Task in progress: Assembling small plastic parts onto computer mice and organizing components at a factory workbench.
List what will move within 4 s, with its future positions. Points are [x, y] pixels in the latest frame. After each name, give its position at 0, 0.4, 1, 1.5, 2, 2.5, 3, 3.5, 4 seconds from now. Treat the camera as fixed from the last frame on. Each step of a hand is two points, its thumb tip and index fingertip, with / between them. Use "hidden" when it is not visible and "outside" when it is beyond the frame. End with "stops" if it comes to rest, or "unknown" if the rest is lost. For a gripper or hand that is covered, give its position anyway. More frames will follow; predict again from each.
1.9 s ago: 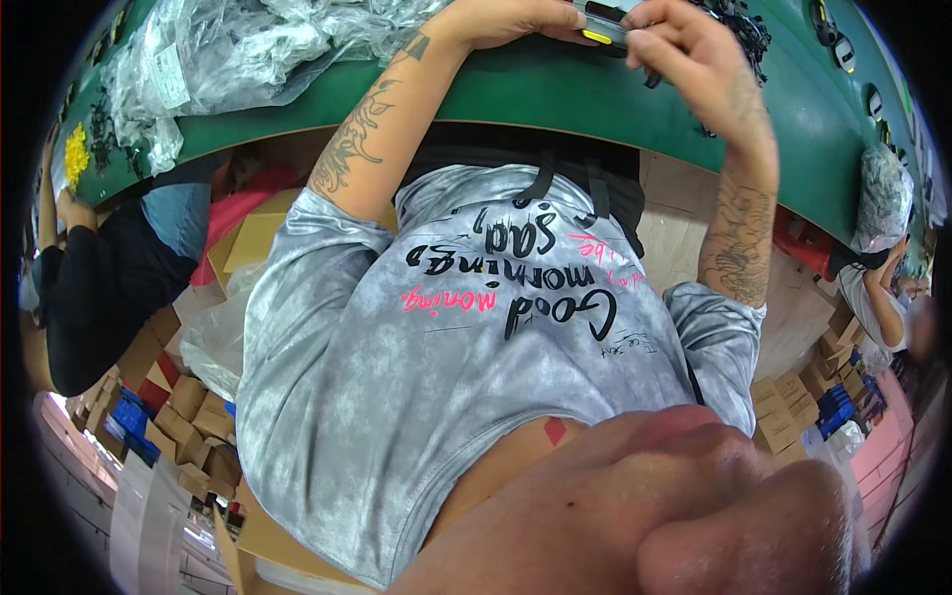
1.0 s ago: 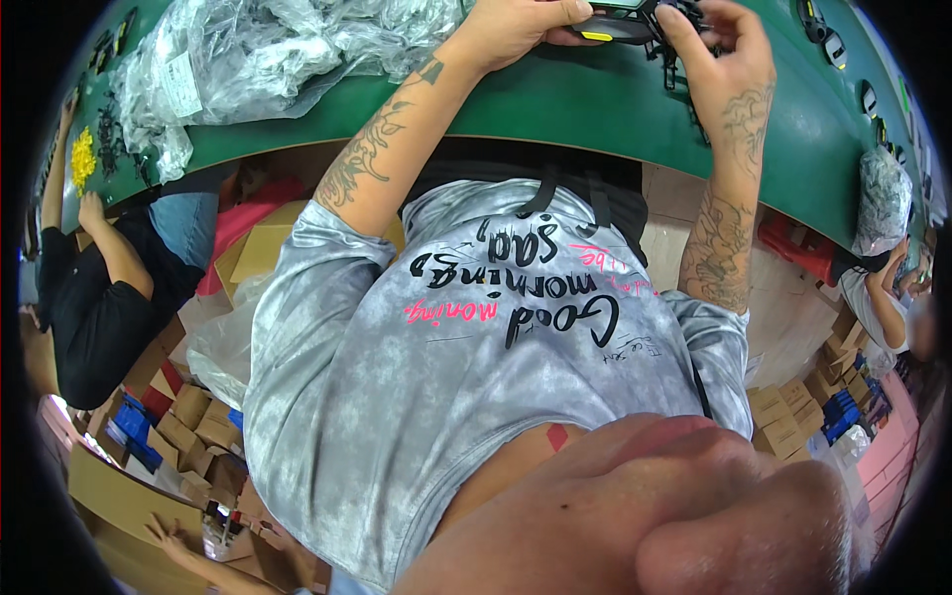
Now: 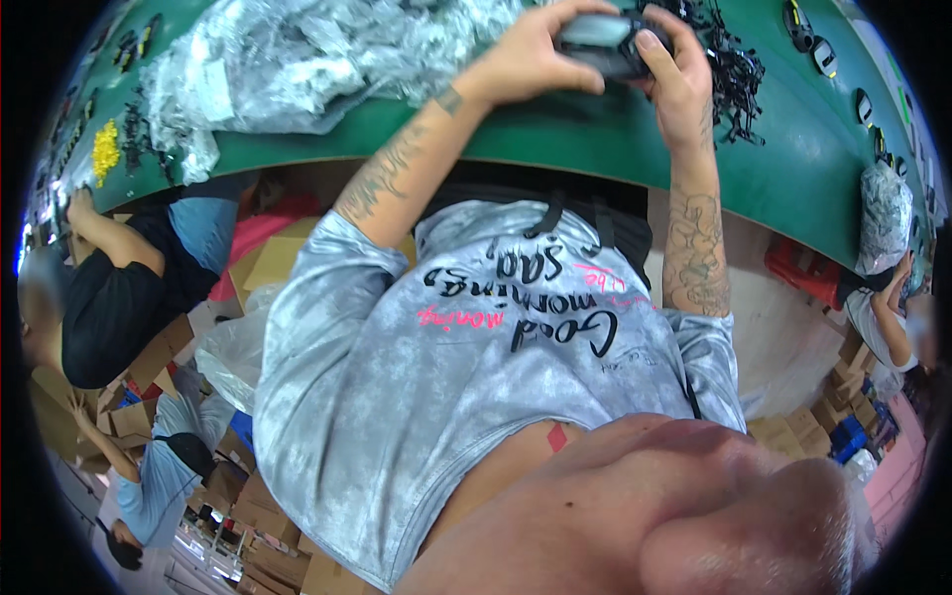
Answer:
black and silver mouse with yellow buttons: [610, 46] [597, 9] hidden hidden hidden hidden hidden hidden hidden
black and silver mouse with yellow buttons: hidden outside outside [612, 71] [584, 50] [600, 48] [611, 76] [607, 68] [601, 55]
left hand: [600, 90]/[616, 21] [587, 42]/outside outside [565, 65]/[580, 15] [517, 17]/outside [563, 36]/outside [582, 76]/[605, 27] [581, 68]/[596, 17] [577, 48]/[590, 11]
right hand: [639, 36]/[638, 17] [672, 85]/[706, 59] [639, 128]/[637, 123] [637, 114]/[647, 95] [632, 78]/[634, 59] [732, 25]/[720, 16] [650, 50]/[647, 61] [638, 47]/[650, 65] [604, 47]/[653, 14]

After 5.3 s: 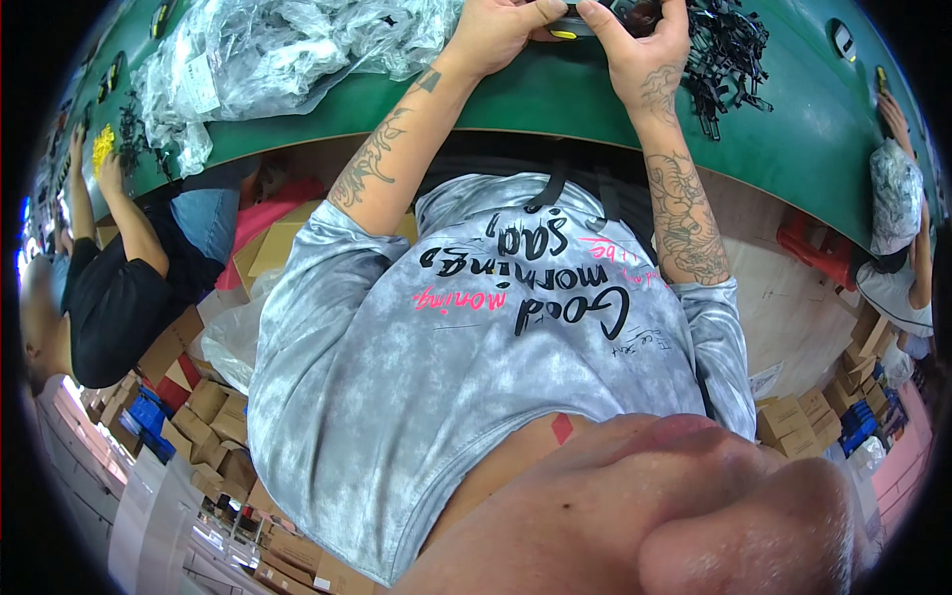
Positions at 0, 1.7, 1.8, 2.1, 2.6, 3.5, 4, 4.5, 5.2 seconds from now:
left hand: [557, 3]/outside [557, 15]/outside [556, 11]/outside outside outside [547, 14]/outside [563, 28]/outside [553, 39]/[573, 6] [559, 41]/[573, 3]
right hand: [584, 5]/outside [607, 14]/outside [610, 18]/[633, 9] [617, 27]/[629, 14] [628, 22]/[633, 25] [632, 42]/[639, 45] [646, 4]/[644, 6] [644, 9]/[642, 13] outside/[645, 1]

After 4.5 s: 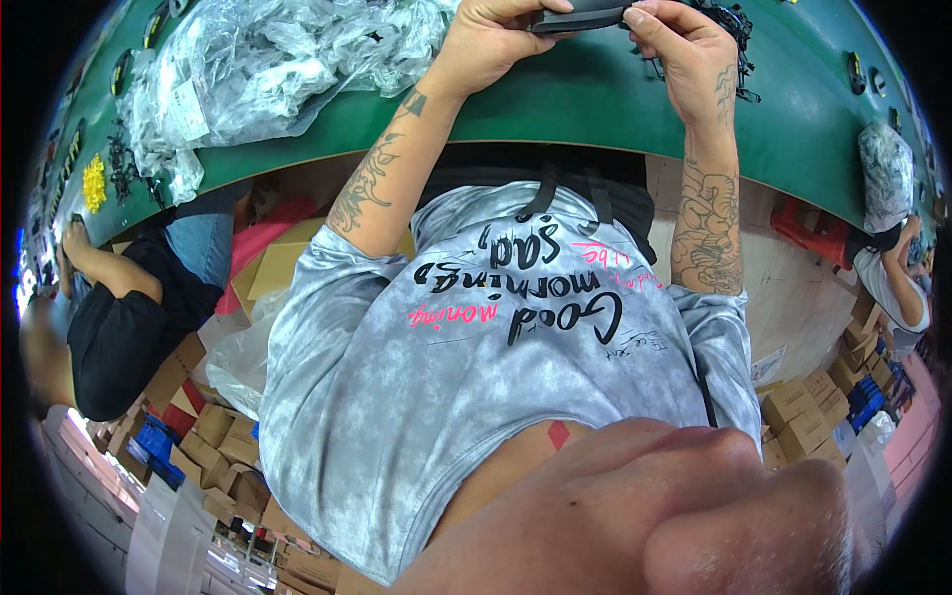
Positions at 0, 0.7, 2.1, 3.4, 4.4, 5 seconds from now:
black and silver mouse with yellow buttons: [583, 15] [576, 15] [553, 17] [543, 10] [550, 6] [571, 16]
left hand: [539, 45]/[558, 11] [546, 47]/[558, 8] [541, 26]/outside [535, 21]/outside [523, 2]/outside [548, 20]/outside
right hand: [630, 10]/[628, 14] outside/[629, 1] [592, 14]/outside [584, 6]/outside outside [548, 13]/outside

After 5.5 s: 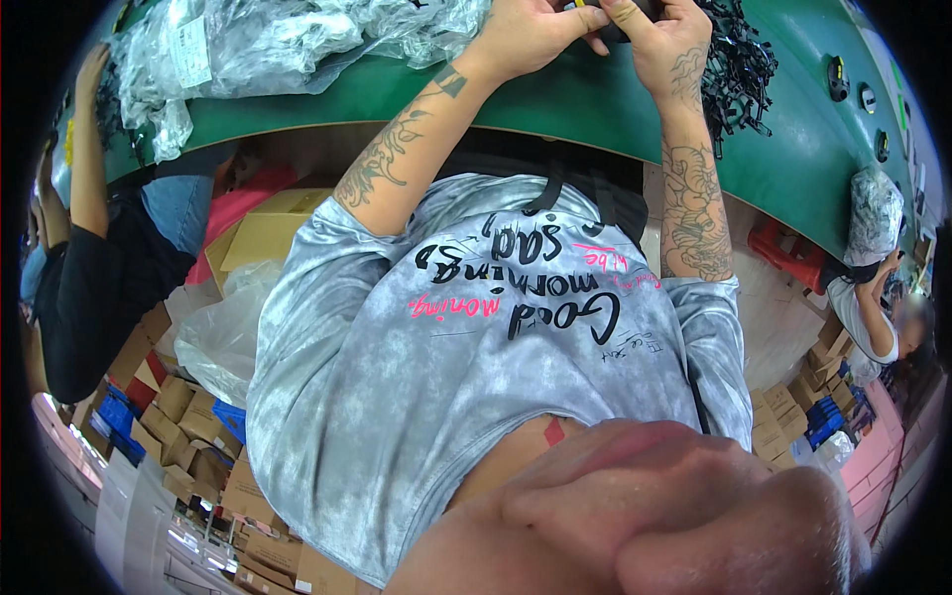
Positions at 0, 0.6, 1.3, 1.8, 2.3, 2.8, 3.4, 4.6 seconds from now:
black and silver mouse with yellow buttons: [602, 15] outside [234, 102] [202, 128] stops
left hand: [604, 10]/outside [389, 18]/outside [197, 113]/[200, 103] outside outside outside outside outside
right hand: outside [605, 71]/[612, 68] [604, 58]/[606, 53] [598, 58]/[599, 54] [597, 64]/[596, 57] [702, 35]/[708, 26] [732, 5]/[739, 7] outside

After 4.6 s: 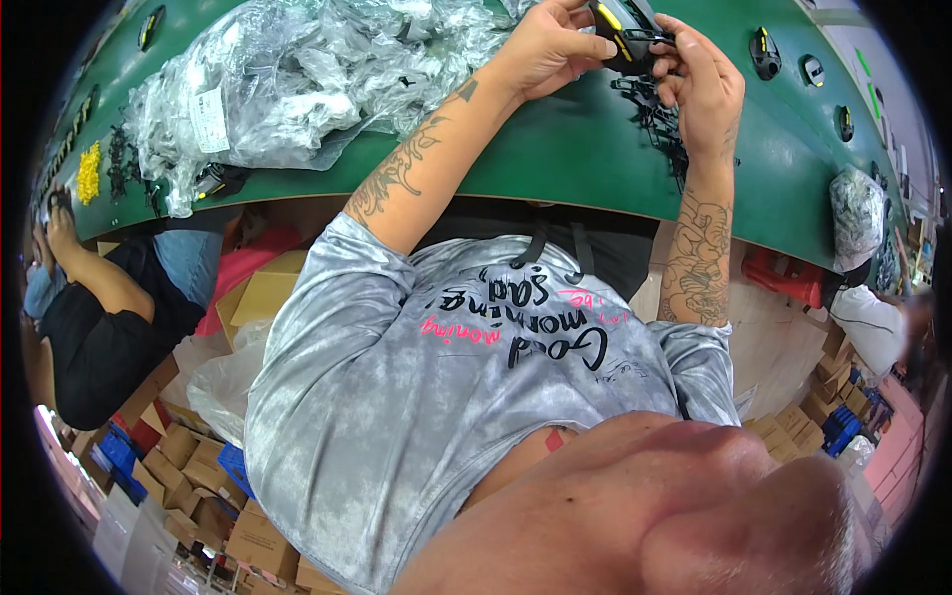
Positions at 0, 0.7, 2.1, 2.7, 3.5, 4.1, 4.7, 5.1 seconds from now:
black and silver mouse with yellow buttons: [628, 30] [628, 35] outside hidden hidden hidden hidden hidden
black and silver mouse with yellow buttons: hidden hidden hidden hidden hidden [633, 33] [642, 52] [647, 53]
left hand: [609, 41]/outside [609, 48]/outside outside outside outside [601, 34]/outside [625, 47]/[634, 6] [611, 26]/outside
right hand: [663, 40]/[655, 22] [642, 37]/[655, 18] [665, 122]/[683, 104] [603, 143]/[605, 136] [623, 60]/[633, 36] [693, 59]/[683, 45] [647, 41]/[693, 25] [657, 47]/[677, 13]

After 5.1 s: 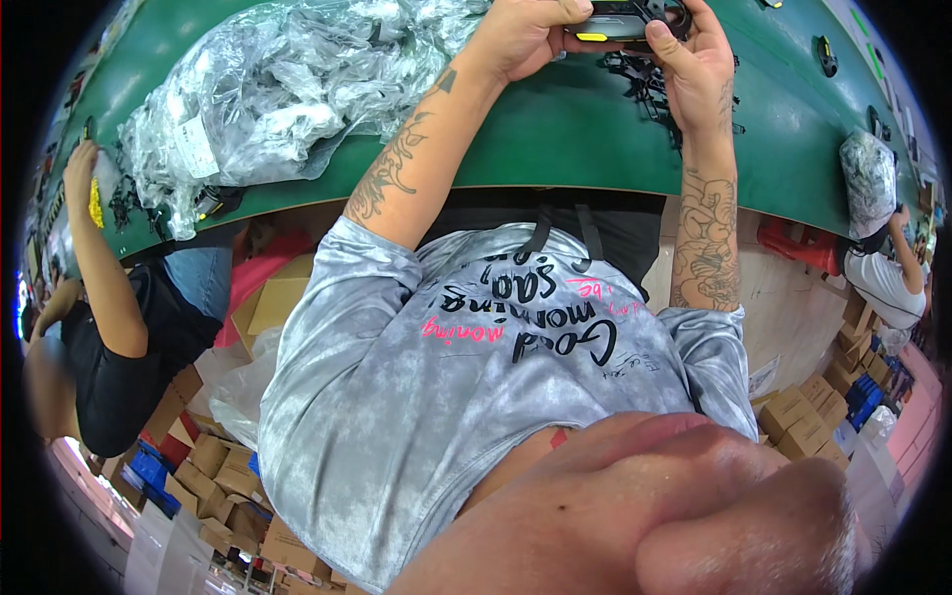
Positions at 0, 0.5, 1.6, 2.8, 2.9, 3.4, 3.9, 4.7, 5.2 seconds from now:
black and silver mouse with yellow buttons: [628, 21] [624, 41] hidden hidden hidden hidden hidden hidden hidden
black and silver mouse with yellow buttons: hidden hidden hidden outside [607, 8] [612, 19] [616, 13] [624, 27] [627, 42]
left hand: outside [599, 60]/[628, 10] outside outside [579, 13]/outside [588, 23]/outside outside [587, 13]/outside [602, 44]/[625, 5]
right hand: [637, 13]/outside [640, 47]/[662, 30] [601, 119]/[604, 115] [604, 31]/[601, 23] [609, 29]/[614, 28] [627, 30]/[633, 30] [634, 6]/[664, 3] [612, 15]/outside [662, 25]/[655, 16]

